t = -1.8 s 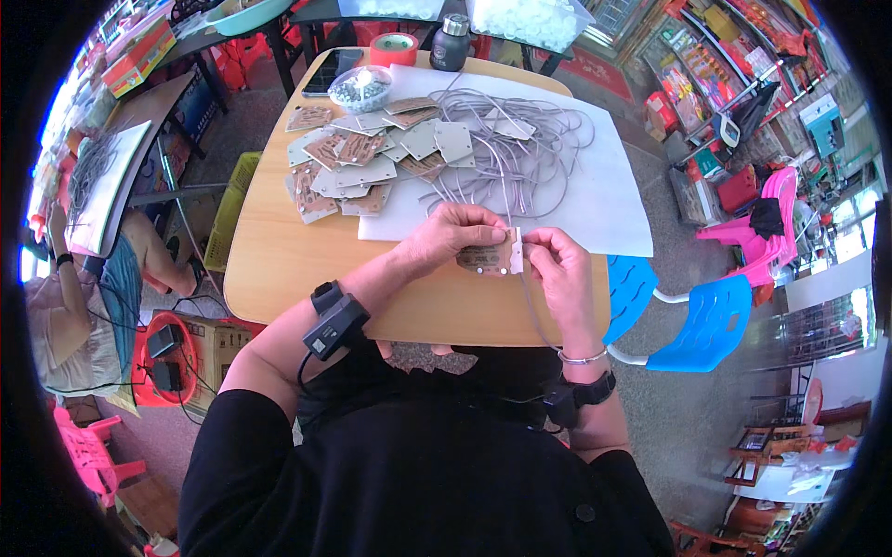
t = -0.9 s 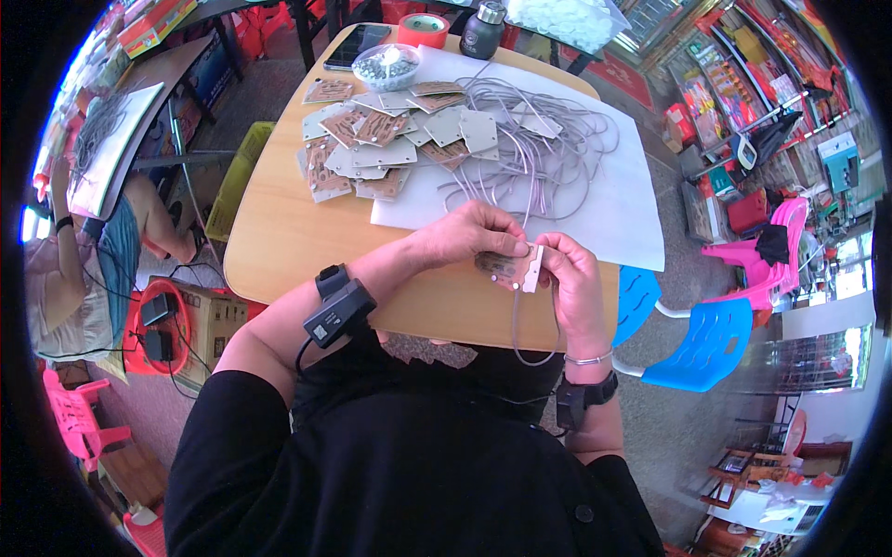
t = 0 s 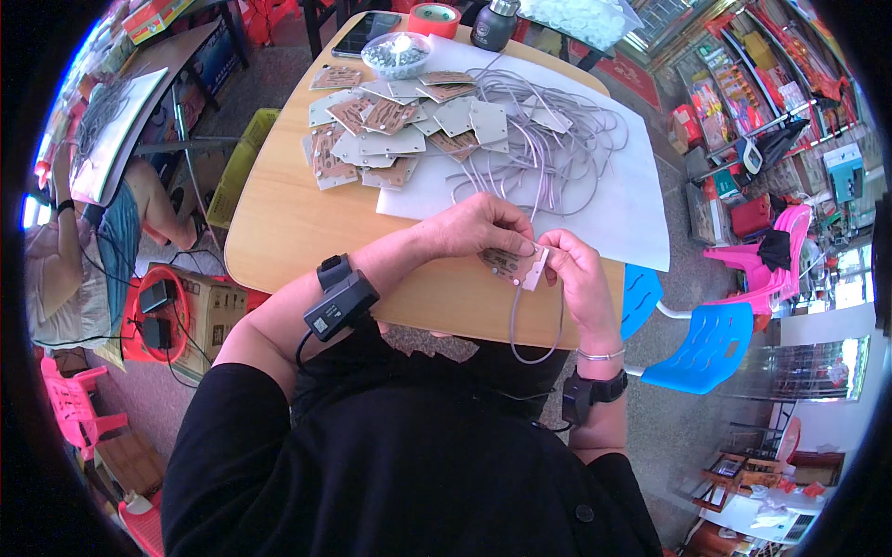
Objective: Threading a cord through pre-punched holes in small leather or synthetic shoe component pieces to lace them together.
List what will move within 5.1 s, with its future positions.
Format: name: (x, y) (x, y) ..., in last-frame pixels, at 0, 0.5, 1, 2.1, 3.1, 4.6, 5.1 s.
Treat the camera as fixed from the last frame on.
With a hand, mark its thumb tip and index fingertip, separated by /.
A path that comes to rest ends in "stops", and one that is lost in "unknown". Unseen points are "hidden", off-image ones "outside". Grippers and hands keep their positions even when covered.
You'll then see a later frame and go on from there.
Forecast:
brown and grey punched leather piece: (516, 266) (513, 263) (489, 312) (498, 310) (490, 314) (521, 251) (531, 253)
grey lacing cord: (527, 361) (528, 363) (581, 291) (538, 210) (575, 255) (553, 290) (535, 313)
left hand: (527, 252)/(524, 248) (528, 250)/(526, 245) (503, 304)/(508, 302) (508, 300)/(517, 295) (508, 307)/(511, 308) (525, 265)/(527, 252) (520, 244)/(527, 254)
right hand: (547, 246)/(537, 250) (549, 246)/(539, 236) (692, 253)/(680, 253) (531, 133)/(540, 139) (626, 171)/(627, 181) (546, 256)/(546, 245) (551, 244)/(555, 245)

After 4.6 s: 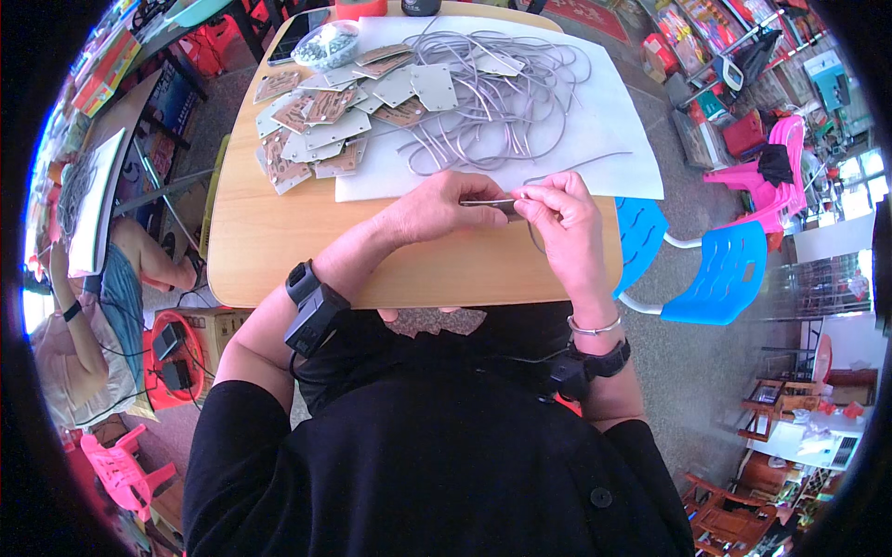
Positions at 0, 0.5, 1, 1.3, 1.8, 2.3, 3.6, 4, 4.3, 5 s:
brown and grey punched leather piece: (492, 206) (504, 205) (495, 203) (495, 205) (502, 210) (506, 225) (513, 247) (518, 228) (515, 232) (516, 244)
grey lacing cord: (535, 240) (521, 268) (539, 241) (529, 271) (527, 277) (536, 297) (526, 286) (524, 291) (522, 291) (519, 285)
left hand: (499, 219)/(502, 205) (488, 199)/(501, 208) (473, 188)/(488, 199) (477, 189)/(488, 201) (485, 199)/(492, 209) (487, 211)/(488, 218) (496, 224)/(501, 229) (493, 212)/(499, 217) (494, 211)/(498, 221) (495, 219)/(497, 231)
right hand: (519, 206)/(517, 193) (522, 192)/(527, 191) (600, 195)/(589, 182) (604, 218)/(591, 194) (522, 185)/(519, 182) (524, 210)/(515, 210) (518, 227)/(515, 223) (527, 208)/(522, 207) (525, 211)/(518, 211) (518, 219)/(515, 217)

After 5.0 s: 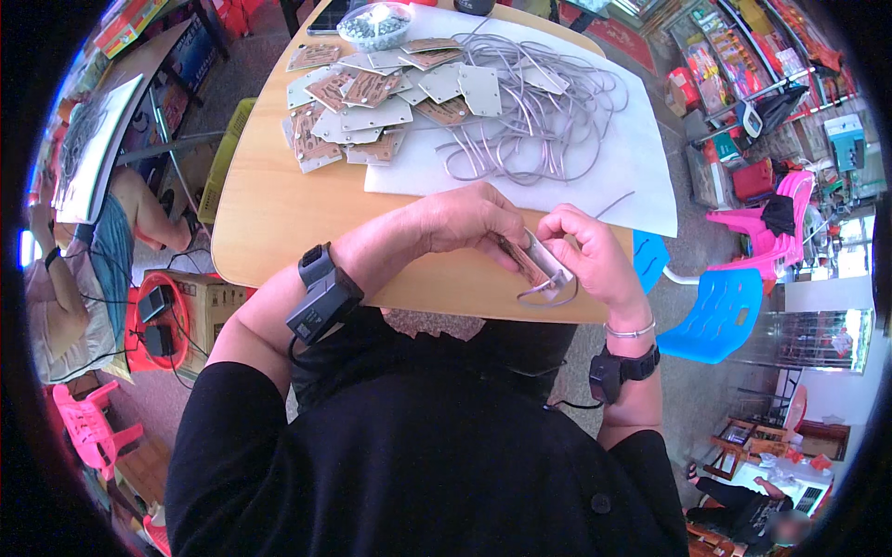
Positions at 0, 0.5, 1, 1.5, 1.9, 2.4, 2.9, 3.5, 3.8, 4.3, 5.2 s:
brown and grey punched leather piece: (541, 263) (538, 258) (537, 259) (539, 255) (536, 258) (539, 260) (535, 259) (533, 263) (538, 250) (535, 252) (522, 255)
grey lacing cord: (538, 304) (532, 317) (535, 316) (536, 315) (535, 318) (534, 327) (528, 322) (529, 337) (533, 327) (541, 329) (510, 323)
right hand: (548, 239)/(544, 236) (543, 243)/(534, 241) (541, 240)/(538, 243) (546, 238)/(538, 231) (539, 238)/(533, 241) (538, 241)/(533, 252) (542, 243)/(535, 236) (537, 244)/(531, 257) (548, 236)/(542, 228) (541, 238)/(533, 243) (547, 241)/(543, 231)

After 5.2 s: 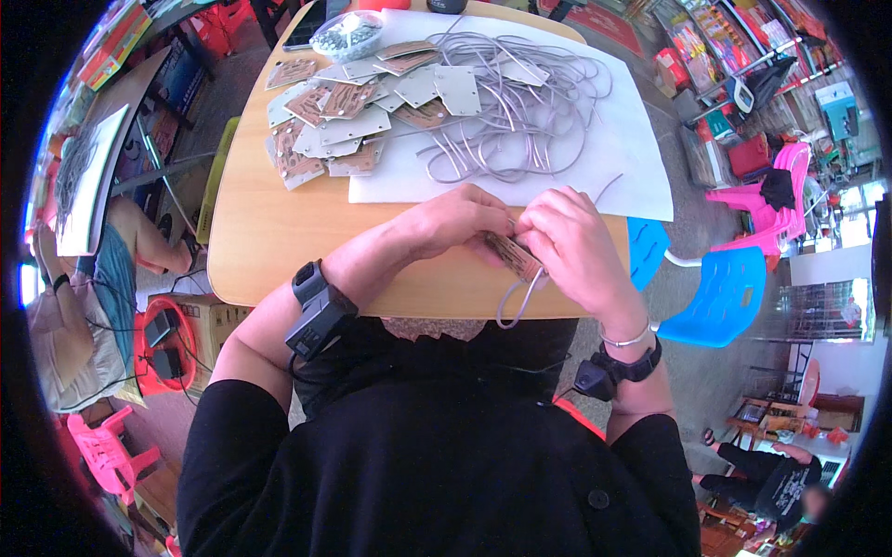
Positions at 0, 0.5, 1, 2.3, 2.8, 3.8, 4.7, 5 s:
brown and grey punched leather piece: (513, 255) (518, 230) (515, 217) (490, 215) (530, 241) (517, 237) (518, 237) (512, 227)
grey lacing cord: (505, 324) (533, 272) (527, 260) (483, 231) (533, 174) (508, 197) (574, 246) (570, 243)
left hand: (509, 228)/(519, 234) (501, 203)/(515, 212) (499, 185)/(518, 193) (500, 190)/(508, 206) (523, 220)/(520, 230) (508, 209)/(514, 214) (515, 205)/(514, 222) (505, 198)/(504, 213)
right hand: (536, 239)/(531, 229) (609, 235)/(601, 235) (533, 312)/(548, 260) (497, 222)/(500, 206) (554, 82)/(551, 85) (532, 213)/(537, 209) (609, 168)/(611, 174) (586, 174)/(597, 179)

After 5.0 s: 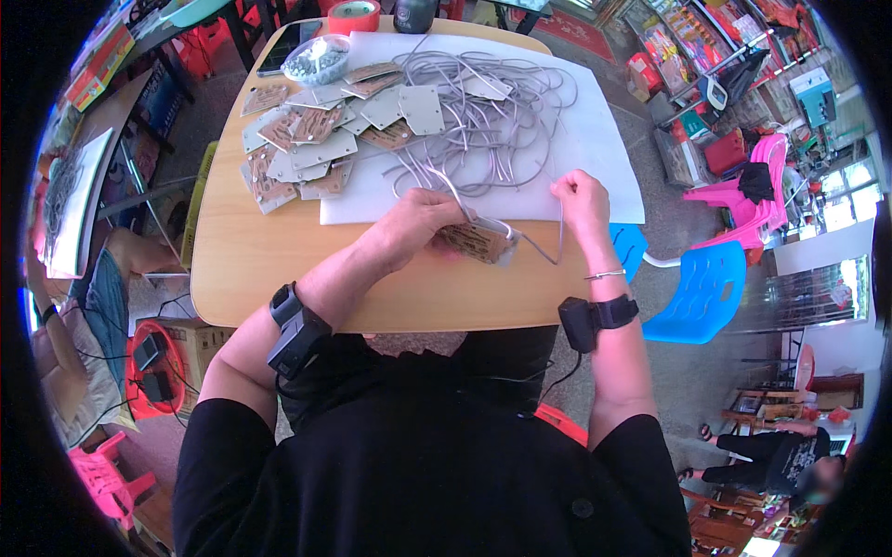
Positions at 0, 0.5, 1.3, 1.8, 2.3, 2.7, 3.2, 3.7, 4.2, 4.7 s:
brown and grey punched leather piece: (478, 240) (482, 215) (458, 228) (479, 230) (485, 220) (488, 219) (492, 210) (487, 213) (491, 216) (498, 228)
grey lacing cord: (541, 252) (583, 228) (449, 211) (488, 200) (490, 199) (495, 197) (500, 195) (498, 200) (503, 203) (448, 270)
left hand: (469, 212)/(470, 227) (471, 207)/(466, 205) (463, 199)/(481, 210) (468, 215)/(492, 227) (471, 211)/(488, 222) (472, 207)/(487, 214) (475, 214)/(485, 213) (478, 217)/(489, 215) (484, 229)/(492, 218) (472, 228)/(495, 205)
right hand: (553, 183)/(564, 187) (773, 264)/(762, 244) (463, 218)/(467, 216) (502, 210)/(500, 206) (493, 228)/(498, 228) (495, 224)/(503, 232) (500, 223)/(502, 234) (497, 225)/(501, 230) (498, 221)/(502, 217) (472, 395)/(468, 390)

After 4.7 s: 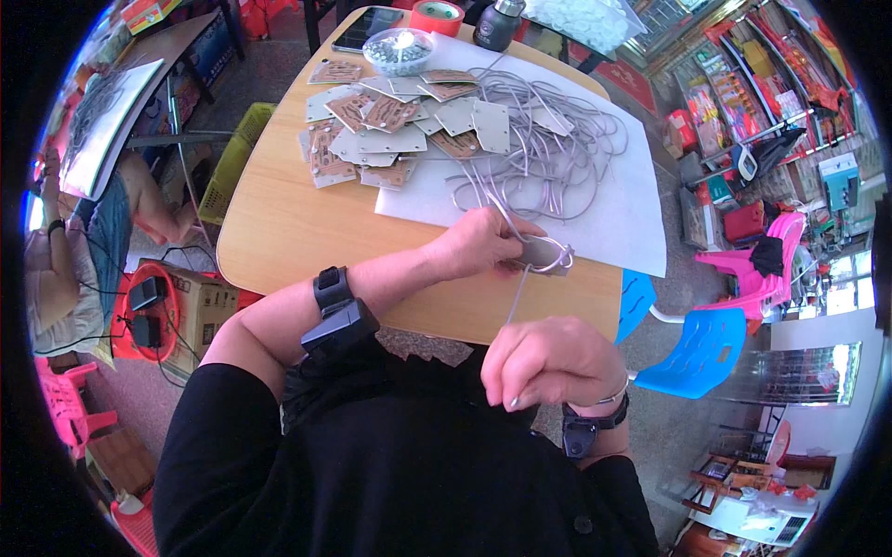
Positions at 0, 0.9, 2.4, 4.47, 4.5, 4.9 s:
brown and grey punched leather piece: (541, 255) (544, 265) (518, 273) (497, 278) (498, 278) (509, 262)
grey lacing cord: (523, 285) (538, 210) (523, 192) (549, 251) (552, 251) (524, 273)
left hand: (518, 250)/(541, 233) (538, 260)/(538, 234) (538, 239)/(534, 246) (512, 268)/(522, 253) (514, 265)/(524, 251) (527, 251)/(528, 235)
right hand: (525, 404)/(517, 399) (548, 268)/(558, 271) (562, 281)/(543, 277) (592, 260)/(584, 270) (588, 260)/(582, 272) (546, 242)/(537, 250)

